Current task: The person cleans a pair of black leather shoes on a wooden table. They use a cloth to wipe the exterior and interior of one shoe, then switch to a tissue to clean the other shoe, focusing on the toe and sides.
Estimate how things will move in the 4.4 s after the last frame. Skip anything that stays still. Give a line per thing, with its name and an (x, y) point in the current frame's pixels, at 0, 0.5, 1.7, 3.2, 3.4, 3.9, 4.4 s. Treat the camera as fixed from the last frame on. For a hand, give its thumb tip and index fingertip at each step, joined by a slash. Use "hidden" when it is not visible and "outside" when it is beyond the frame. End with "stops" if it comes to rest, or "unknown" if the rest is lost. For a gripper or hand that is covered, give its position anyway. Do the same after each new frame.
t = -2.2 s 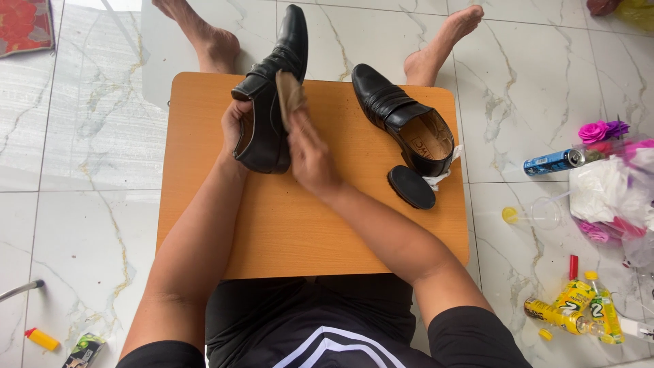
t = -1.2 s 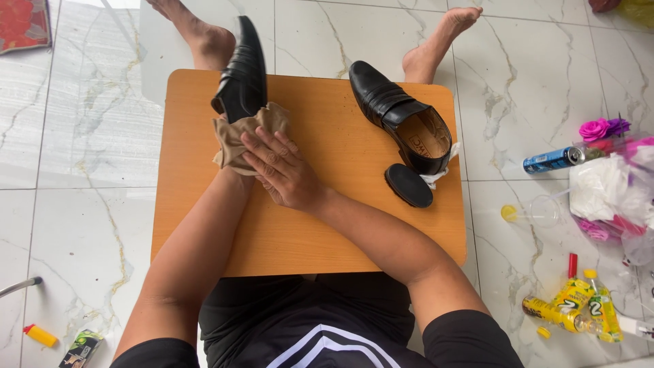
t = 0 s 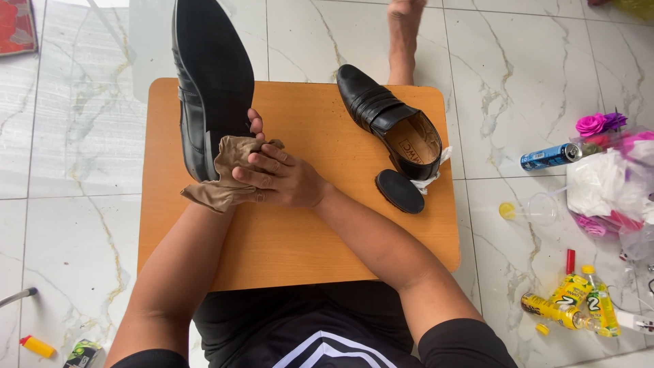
black leather shoe: (213, 87) (210, 106) (241, 168) (254, 151) stops
tan cloth: (230, 172) (263, 120) (285, 118) (287, 113) (285, 120) stops
left hand: (232, 138)/(251, 109) (279, 121)/(285, 126) (232, 164)/(249, 156) (232, 165)/(252, 123) (230, 162)/(247, 119) stops
right hand: (251, 187)/(226, 177) (280, 146)/(282, 114) (314, 124)/(306, 124) (281, 136)/(269, 121) (277, 146)/(265, 133) (280, 143)/(266, 139) (280, 143)/(267, 141)

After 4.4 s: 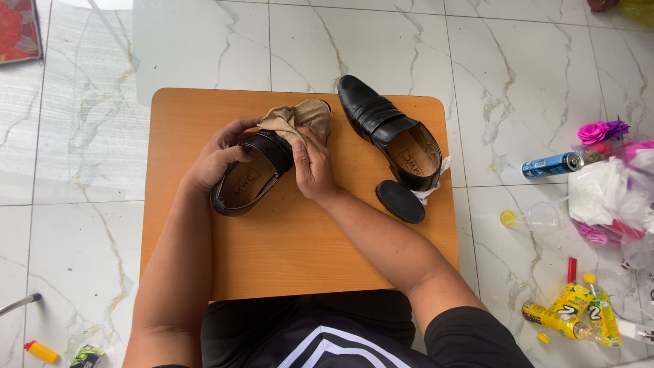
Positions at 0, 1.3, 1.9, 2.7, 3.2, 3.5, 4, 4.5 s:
tan cloth: (298, 120) (294, 119) (294, 121) (294, 121) (293, 122) (294, 122) (295, 119) (284, 126)
right hand: (296, 142)/(282, 140) (290, 145)/(278, 126) (291, 146)/(279, 137) (291, 145)/(279, 139) (291, 145)/(279, 141) (290, 145)/(279, 140) (290, 143)/(280, 134) (284, 152)/(273, 123)

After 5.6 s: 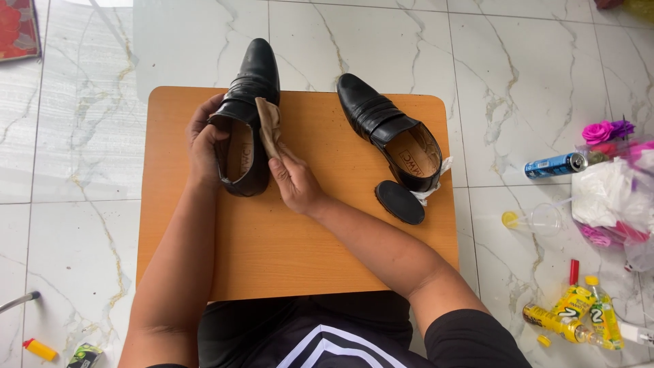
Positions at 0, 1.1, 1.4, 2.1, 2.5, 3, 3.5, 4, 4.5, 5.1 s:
black leather shoe: (246, 116) (252, 116) (251, 115) (273, 149) (248, 131) (215, 108) (242, 111) stops
tan cloth: (269, 125) (278, 122) (277, 121) (320, 98) (280, 127) (259, 149) (248, 198) stops
left hand: (219, 137)/(219, 99) (232, 137)/(229, 99) (231, 136)/(228, 99) (244, 169)/(262, 123) (232, 139)/(256, 119) (229, 126)/(239, 105) (223, 132)/(211, 100) stops
right hand: (269, 159)/(257, 136) (276, 151)/(262, 130) (275, 150)/(261, 129) (313, 123)/(298, 111) (277, 168)/(269, 154) (259, 169)/(247, 145) (256, 169)/(249, 149) (253, 174)/(248, 152) stops

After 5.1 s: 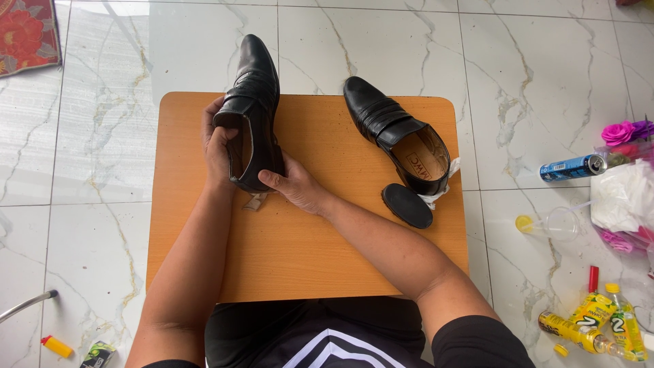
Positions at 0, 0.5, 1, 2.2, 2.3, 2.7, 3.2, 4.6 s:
black leather shoe: (249, 114) (249, 115) (249, 115) (190, 106) (193, 104) (242, 101) (288, 166) (283, 230)
tan cloth: (254, 201) (255, 202) (255, 202) (275, 143) (278, 141) (284, 120) (310, 111) (391, 201)
left hand: (234, 133)/(223, 101) (234, 133)/(223, 102) (234, 133)/(223, 101) (193, 134)/(161, 113) (198, 132)/(164, 110) (235, 136)/(218, 103) (259, 169)/(283, 148) (338, 178)/(343, 150)
right hand: (260, 177)/(256, 156) (261, 177)/(257, 158) (261, 177)/(257, 157) (266, 166)/(265, 139) (269, 163)/(269, 136) (274, 162)/(269, 130) (314, 140)/(294, 123) (418, 192)/(415, 177)

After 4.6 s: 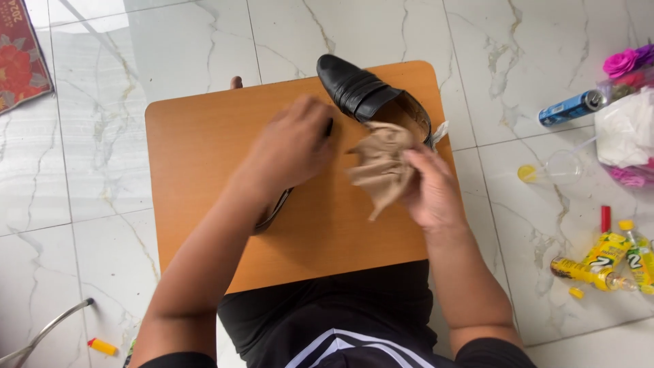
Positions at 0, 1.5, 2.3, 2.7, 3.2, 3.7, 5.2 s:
black leather shoe: (276, 202) (276, 202) (288, 145) (270, 159) (250, 142) (259, 158) (254, 172)
black leather shoe: (372, 100) (377, 89) (375, 81) stops
tan cloth: (382, 164) (442, 112) stops
crumpled white tissue: (440, 132) (432, 150) (435, 151) (284, 132) (246, 100) (271, 113) (274, 136)
left hand: (326, 144)/(329, 115) (382, 122)/(372, 113) (308, 139)/(270, 113) (279, 135)/(258, 121) (228, 108)/(250, 102) (241, 122)/(257, 124) (243, 131)/(270, 104)
right hand: (409, 151)/(405, 137) (428, 164)/(424, 150) (433, 165)/(428, 145) (299, 133)/(287, 132) (274, 136)/(259, 112) (286, 127)/(289, 115) (293, 116)/(302, 112)

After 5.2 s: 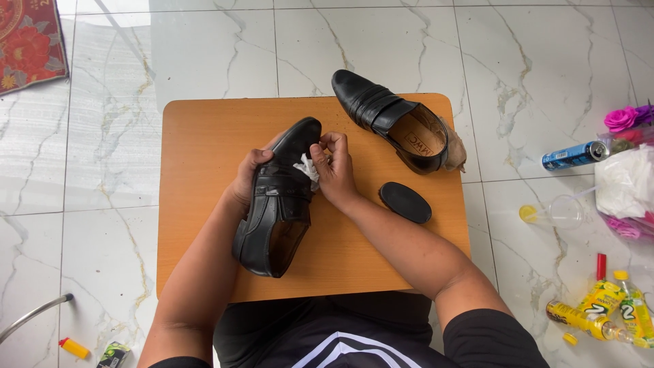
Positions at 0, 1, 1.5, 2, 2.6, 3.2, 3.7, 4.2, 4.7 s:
black leather shoe: (278, 196) (279, 204) (267, 190) (274, 210) (274, 207) (272, 203) (276, 196) (283, 197) (284, 197)
crumpled white tissue: (309, 169) (309, 159) (291, 138) (291, 179) (280, 168) (288, 155) (316, 120) (300, 138) (306, 139)
left hand: (266, 155)/(292, 132) (286, 156)/(308, 140) (253, 142)/(279, 119) (284, 158)/(306, 139) (280, 155)/(302, 133) (272, 154)/(299, 135) (255, 149)/(287, 124) (272, 140)/(284, 128) (275, 140)/(286, 131)
right hand: (314, 145)/(322, 141) (313, 162)/(312, 163) (301, 167)/(287, 143) (292, 172)/(306, 171) (291, 199)/(274, 186) (291, 180)/(273, 168) (311, 139)/(303, 121) (299, 146)/(298, 126) (304, 147)/(302, 129)

